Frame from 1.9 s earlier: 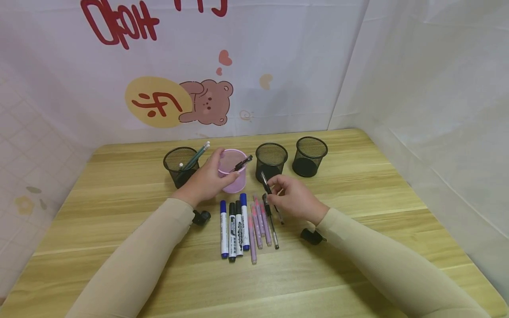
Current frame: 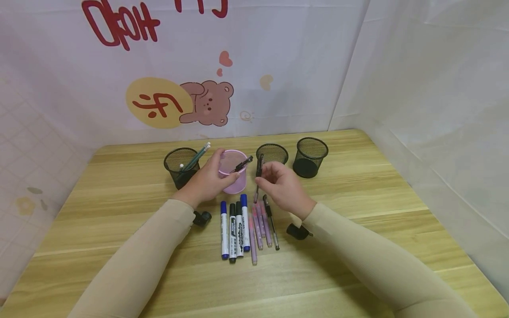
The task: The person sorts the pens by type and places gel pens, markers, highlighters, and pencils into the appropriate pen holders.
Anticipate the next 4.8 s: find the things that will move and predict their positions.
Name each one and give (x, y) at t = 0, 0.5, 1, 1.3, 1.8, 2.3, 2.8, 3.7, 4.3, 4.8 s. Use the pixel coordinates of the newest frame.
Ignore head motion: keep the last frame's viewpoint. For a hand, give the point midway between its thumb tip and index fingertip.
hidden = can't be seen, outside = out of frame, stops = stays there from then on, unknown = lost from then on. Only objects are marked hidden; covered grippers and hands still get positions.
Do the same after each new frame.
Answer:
black gel pen: (258, 178) (257, 164) (255, 155) (255, 151) (249, 155) (246, 159) (239, 167) stops
right hand: (258, 179) (257, 165) (254, 156) (254, 152) (249, 156) (247, 162) (247, 162) (253, 161) (259, 169) (260, 179)

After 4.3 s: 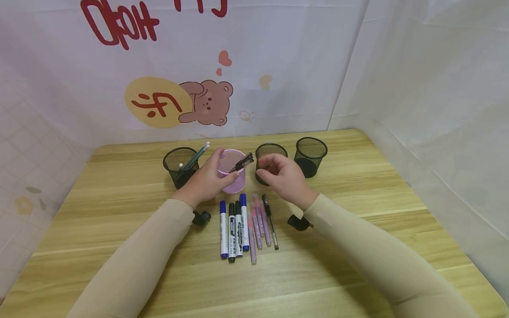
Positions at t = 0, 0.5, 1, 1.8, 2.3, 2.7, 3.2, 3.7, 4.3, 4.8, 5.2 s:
black gel pen: (270, 223) (270, 223) (270, 223) (271, 222) (274, 223) (273, 223) (272, 222) (274, 222) (276, 219) (277, 214) (274, 208)
right hand: (258, 169) (260, 179) (262, 199) (266, 213) (267, 214) (269, 213) (271, 212) (269, 212) (271, 212) (272, 209) (269, 202)

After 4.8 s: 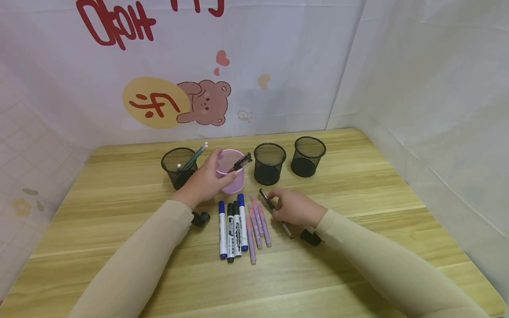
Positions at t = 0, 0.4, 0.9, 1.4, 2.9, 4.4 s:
black gel pen: (276, 214) (273, 208) (269, 200) (266, 196) (258, 180) (259, 153)
right hand: (271, 209) (268, 201) (267, 195) (266, 193) (255, 181) (256, 155)

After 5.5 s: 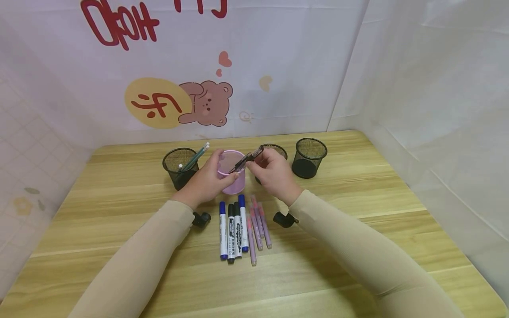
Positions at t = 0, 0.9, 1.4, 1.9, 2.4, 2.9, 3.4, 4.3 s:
right hand: (248, 163) (248, 158) (254, 159) (263, 158) (274, 153) (270, 153) stops

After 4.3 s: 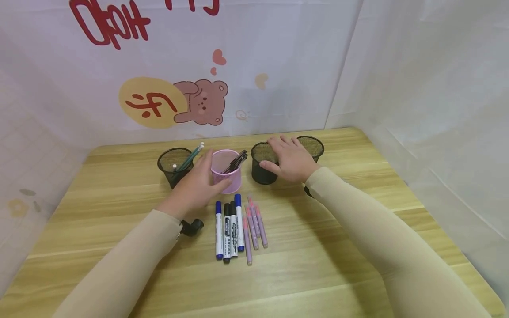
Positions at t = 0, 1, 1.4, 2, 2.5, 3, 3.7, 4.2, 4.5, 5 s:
blue-capped white marker: (219, 230) (219, 230) (218, 231) (213, 229) (205, 224) (207, 215) (215, 201) (228, 184) (234, 174) (249, 157)
left hand: (223, 164) (218, 219) (222, 220) (218, 224) (214, 217) (209, 211) (219, 199) (230, 186) (237, 177) (252, 158)

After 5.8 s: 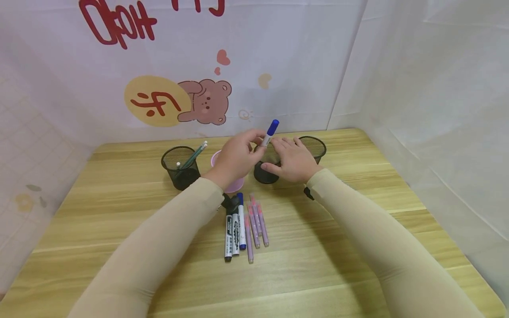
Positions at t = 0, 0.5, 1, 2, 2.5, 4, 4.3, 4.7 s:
blue-capped white marker: (264, 144) (268, 139) (267, 145) (271, 161) stops
left hand: (268, 142) (269, 140) (270, 144) (264, 146) (249, 163) (229, 218) stops

